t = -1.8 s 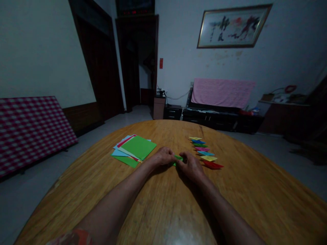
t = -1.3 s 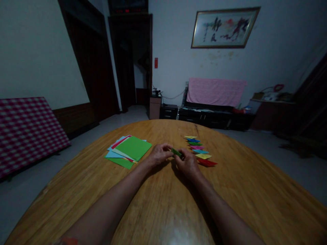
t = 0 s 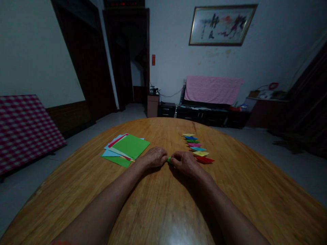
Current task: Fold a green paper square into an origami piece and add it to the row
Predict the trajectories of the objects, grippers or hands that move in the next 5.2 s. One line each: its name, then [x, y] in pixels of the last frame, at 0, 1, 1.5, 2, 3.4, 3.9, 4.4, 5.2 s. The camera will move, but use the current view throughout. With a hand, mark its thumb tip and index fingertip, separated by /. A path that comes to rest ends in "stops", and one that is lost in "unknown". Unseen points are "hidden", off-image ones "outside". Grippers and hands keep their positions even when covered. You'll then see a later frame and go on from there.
right hand: [172, 159]/[172, 163] [174, 159]/[173, 158] [174, 158]/[172, 160] [173, 158]/[171, 160] [173, 157]/[172, 161] [174, 157]/[172, 160] [177, 163]/[178, 167] [178, 160]/[178, 166]

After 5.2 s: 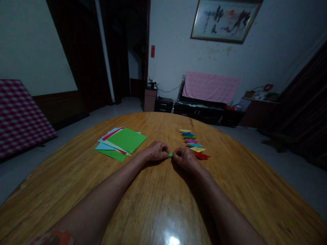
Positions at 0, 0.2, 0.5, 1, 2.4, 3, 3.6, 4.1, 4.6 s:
folded green origami paper: [171, 155] [170, 154] [169, 153] [169, 154] [169, 153] [170, 153] [170, 153] [171, 151] [170, 146]
left hand: [168, 155]/[168, 155] [169, 155]/[170, 153] [169, 155]/[170, 153] [168, 155]/[170, 153] [166, 154]/[164, 157] [166, 155]/[164, 157] [167, 154]/[167, 153] [168, 154]/[166, 153] [169, 148]/[168, 145]
right hand: [175, 155]/[175, 161] [174, 154]/[175, 161] [174, 154]/[174, 161] [173, 153]/[174, 159] [172, 153]/[173, 156] [173, 154]/[174, 155] [174, 156]/[174, 157] [173, 154]/[172, 150] [171, 147]/[167, 146]

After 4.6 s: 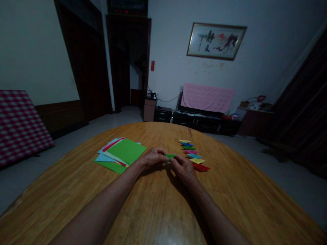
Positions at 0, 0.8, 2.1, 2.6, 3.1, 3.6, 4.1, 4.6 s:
folded green origami paper: [170, 157] [167, 161] [166, 164] [169, 157] [170, 155] [170, 159] [168, 166] [166, 169]
left hand: [169, 160]/[167, 156] [166, 161]/[167, 162] [167, 165]/[166, 165] [167, 158]/[165, 155] [171, 158]/[167, 155] [168, 159]/[170, 159] [165, 163]/[168, 164] [163, 168]/[168, 169]
right hand: [170, 159]/[167, 158] [170, 158]/[168, 159] [171, 160]/[169, 166] [169, 157]/[166, 152] [168, 159]/[166, 153] [169, 160]/[166, 155] [171, 164]/[168, 163] [171, 166]/[169, 167]

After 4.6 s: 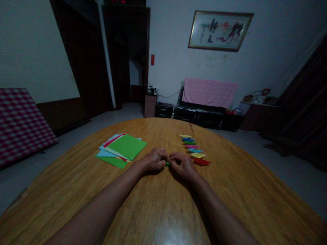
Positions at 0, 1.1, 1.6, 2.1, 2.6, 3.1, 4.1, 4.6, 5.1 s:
folded green origami paper: [167, 163] [171, 156] [170, 156] [166, 158] [169, 152] [166, 158] [164, 160] [164, 161] [164, 157]
left hand: [163, 162]/[169, 163] [171, 155]/[171, 154] [170, 154]/[169, 154] [170, 152]/[166, 155] [169, 150]/[164, 154] [165, 159]/[165, 162] [162, 157]/[164, 160] [161, 156]/[163, 159] [160, 153]/[160, 154]
right hand: [171, 161]/[169, 162] [170, 156]/[167, 159] [167, 159]/[165, 164] [169, 155]/[166, 167] [172, 151]/[169, 160] [169, 156]/[164, 156] [166, 157]/[164, 159] [167, 154]/[167, 156] [169, 152]/[169, 154]

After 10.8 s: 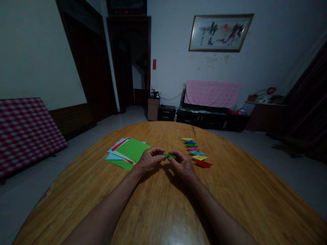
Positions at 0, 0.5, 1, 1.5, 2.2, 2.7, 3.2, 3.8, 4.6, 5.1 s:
folded green origami paper: [170, 157] [170, 158] [166, 159] [166, 163] [167, 165] [167, 164] [167, 164] [166, 163] [166, 162] [167, 157]
left hand: [167, 157]/[165, 152] [166, 158]/[168, 153] [166, 161]/[169, 158] [164, 163]/[165, 166] [165, 165]/[165, 167] [166, 165]/[165, 167] [166, 164]/[164, 169] [165, 165]/[162, 168] [164, 162]/[162, 163] [164, 153]/[163, 160]
right hand: [169, 158]/[169, 155] [168, 160]/[166, 157] [169, 161]/[166, 160] [168, 164]/[167, 165] [169, 165]/[168, 166] [169, 165]/[170, 168] [169, 166]/[168, 169] [170, 164]/[171, 168] [170, 165]/[171, 170] [170, 160]/[171, 166]

